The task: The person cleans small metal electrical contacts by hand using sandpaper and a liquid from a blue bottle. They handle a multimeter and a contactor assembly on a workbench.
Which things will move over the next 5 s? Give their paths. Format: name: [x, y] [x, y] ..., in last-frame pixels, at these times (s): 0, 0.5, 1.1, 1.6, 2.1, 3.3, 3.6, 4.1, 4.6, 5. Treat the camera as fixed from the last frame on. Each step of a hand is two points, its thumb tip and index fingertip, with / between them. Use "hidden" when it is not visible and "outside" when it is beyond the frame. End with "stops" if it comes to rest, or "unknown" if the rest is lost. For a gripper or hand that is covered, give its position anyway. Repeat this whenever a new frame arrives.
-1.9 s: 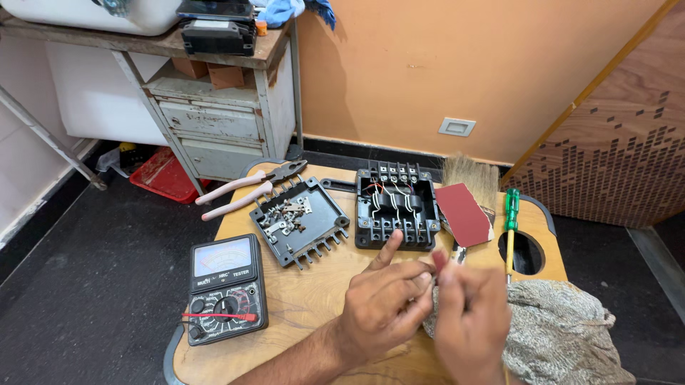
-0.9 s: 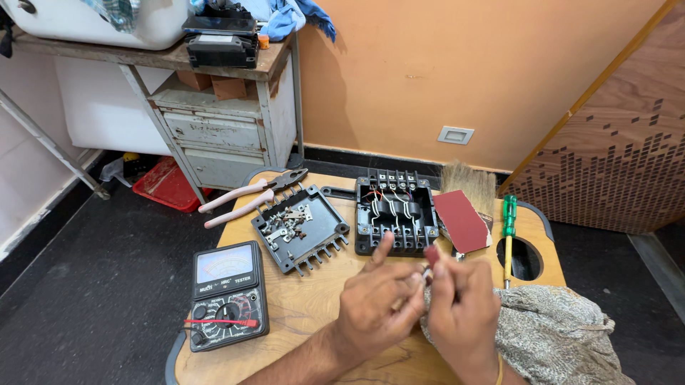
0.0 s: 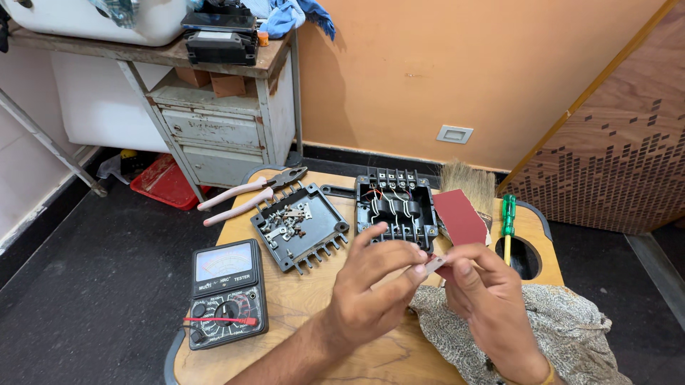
small flat metal contact strip: [432, 265] [447, 264] [443, 265] [441, 271] [438, 277] [436, 276] [435, 276] [437, 271] [433, 272] [433, 283]
small rolled red sandpaper piece: [444, 272] [440, 265] [440, 258] [438, 271] [446, 251] [443, 250] [448, 251] [436, 262] [437, 254] [442, 262]
left hand: [417, 275]/[420, 268] [418, 274]/[424, 262] [431, 274]/[428, 267] [427, 280]/[424, 274] [429, 286]/[427, 276] [429, 285]/[428, 277] [424, 280]/[424, 273] [427, 277]/[422, 267] [427, 281]/[431, 263] [428, 291]/[428, 277]
right hand: [465, 264]/[444, 266] [466, 264]/[448, 269] [456, 269]/[448, 258] [453, 285]/[459, 272] [456, 260]/[460, 252] [455, 262]/[459, 250] [457, 263]/[463, 255] [449, 278]/[449, 262] [450, 272]/[447, 258] [459, 276]/[465, 264]

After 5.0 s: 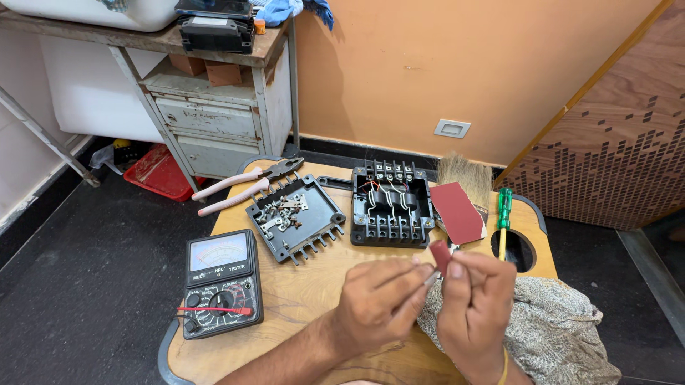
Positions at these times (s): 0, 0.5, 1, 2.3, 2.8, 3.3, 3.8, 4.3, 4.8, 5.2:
small flat metal contact strip: [432, 276] [435, 284] [440, 289] hidden [427, 271] [427, 272] [424, 268] [421, 265] [418, 240] [405, 228]
small rolled red sandpaper piece: [441, 256] [441, 266] [439, 265] [420, 275] [449, 270] [433, 250] [427, 261] [421, 260] [417, 278] [414, 289]
grey patterned cloth: [539, 328] [539, 328] [539, 328] [539, 328] [539, 328] [539, 328] [539, 328] [539, 328] [539, 328] [526, 330]
left hand: [427, 284]/[427, 270] [428, 290]/[430, 275] [433, 295]/[437, 281] [420, 273]/[418, 263] [421, 275]/[420, 264] [421, 281]/[427, 271] [423, 282]/[428, 270] [417, 274]/[417, 261] [409, 242]/[417, 242] [397, 236]/[405, 248]
right hand: [457, 270]/[463, 258] [461, 274]/[474, 264] [464, 274]/[480, 265] [444, 274]/[457, 265] [467, 271]/[478, 261] [448, 254]/[454, 249] [448, 262]/[459, 254] [446, 259]/[449, 251] [405, 279]/[404, 263] [423, 315]/[429, 290]

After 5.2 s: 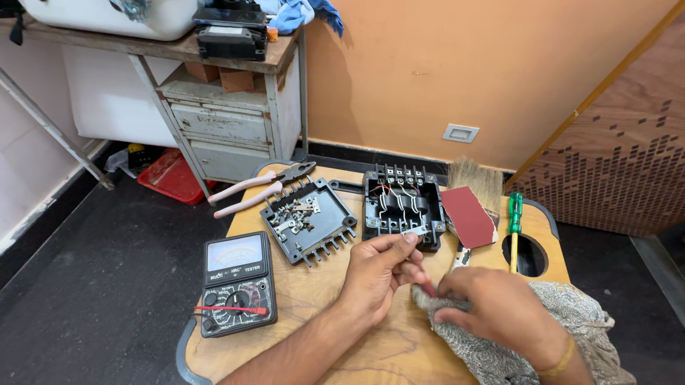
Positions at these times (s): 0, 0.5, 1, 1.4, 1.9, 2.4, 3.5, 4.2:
small flat metal contact strip: [415, 231] [412, 240] [433, 270] [428, 280] [440, 275] [453, 270] hidden [410, 242]
small rolled red sandpaper piece: [428, 287] [398, 256] stops
left hand: [408, 238]/[416, 251] [403, 241]/[416, 249] [428, 260]/[436, 266] [441, 287]/[451, 275] [451, 298]/[424, 303] [449, 279]/[451, 268] [442, 273]/[442, 269] [399, 235]/[403, 249]
right hand: [434, 317]/[439, 293] [440, 287]/[433, 250] [457, 263]/[457, 255] [448, 266]/[452, 251] [447, 269]/[455, 266] [461, 263]/[453, 258] [448, 279]/[442, 242] [442, 305]/[448, 302]

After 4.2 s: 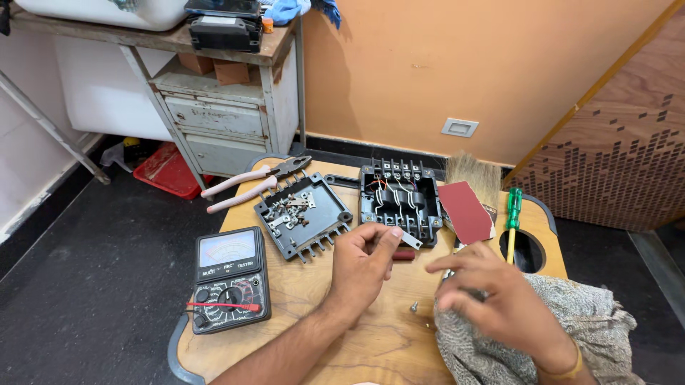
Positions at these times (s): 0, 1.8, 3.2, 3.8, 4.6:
small flat metal contact strip: [408, 238] hidden hidden hidden [441, 253]
blue flip-top bottle: hidden [281, 240] [143, 159] [340, 177] [368, 266]
left hand: [397, 232]/[401, 246] [296, 220]/[286, 194] [131, 137]/[104, 131] [348, 101]/[335, 101] [388, 258]/[391, 213]
right hand: [440, 303]/[446, 300] [583, 329]/[577, 342] [499, 300]/[504, 299] [442, 314]/[451, 311] [432, 261]/[445, 265]

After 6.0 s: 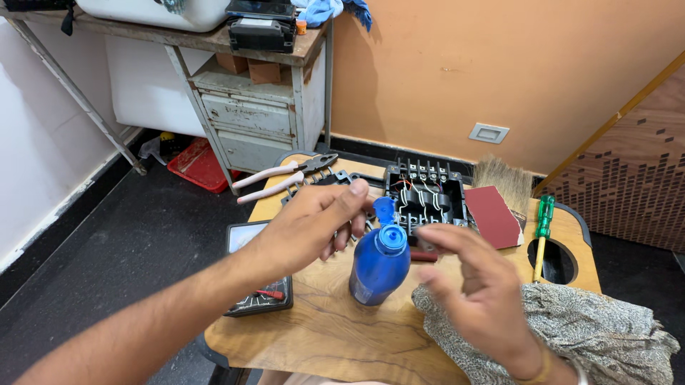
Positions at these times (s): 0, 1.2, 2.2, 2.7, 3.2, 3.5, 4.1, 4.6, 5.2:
small flat metal contact strip: hidden [446, 256] [436, 237] [443, 236] [441, 236] [443, 235] [442, 239] [436, 244] [433, 246]
blue flip-top bottle: [379, 265] [371, 219] [354, 208] [355, 208] [348, 200] stops
left hand: [362, 188]/[368, 228] [357, 257]/[346, 188] [335, 229]/[347, 171] [335, 213]/[347, 172] [336, 194]/[356, 164] [336, 195]/[357, 164] [335, 199]/[357, 162] [333, 198]/[357, 166] [335, 194]/[358, 165]
right hand: [411, 284]/[422, 233] [458, 257]/[449, 241] [437, 252]/[442, 231] [450, 247]/[454, 233] [453, 245]/[455, 229] [451, 246]/[451, 230] [460, 246]/[452, 234] [457, 248]/[448, 235] [451, 249]/[444, 231]

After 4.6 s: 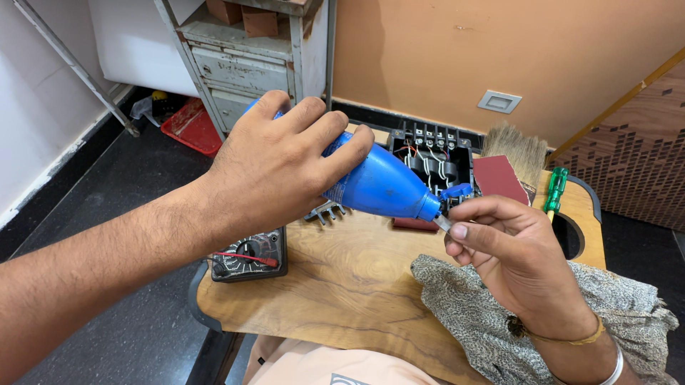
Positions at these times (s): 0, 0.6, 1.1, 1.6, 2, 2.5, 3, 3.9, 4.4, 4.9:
blue flip-top bottle: [352, 171] [350, 169] [351, 170] [352, 169] [352, 170] [352, 168] [353, 169] [295, 82] [320, 57] [366, 88]
left hand: [335, 170]/[363, 134] [338, 165]/[364, 133] [340, 165]/[362, 133] [341, 161]/[366, 130] [341, 161]/[369, 131] [341, 161]/[369, 132] [342, 160]/[370, 131] [318, 122]/[309, 60] [342, 92]/outside [380, 109]/[360, 36]

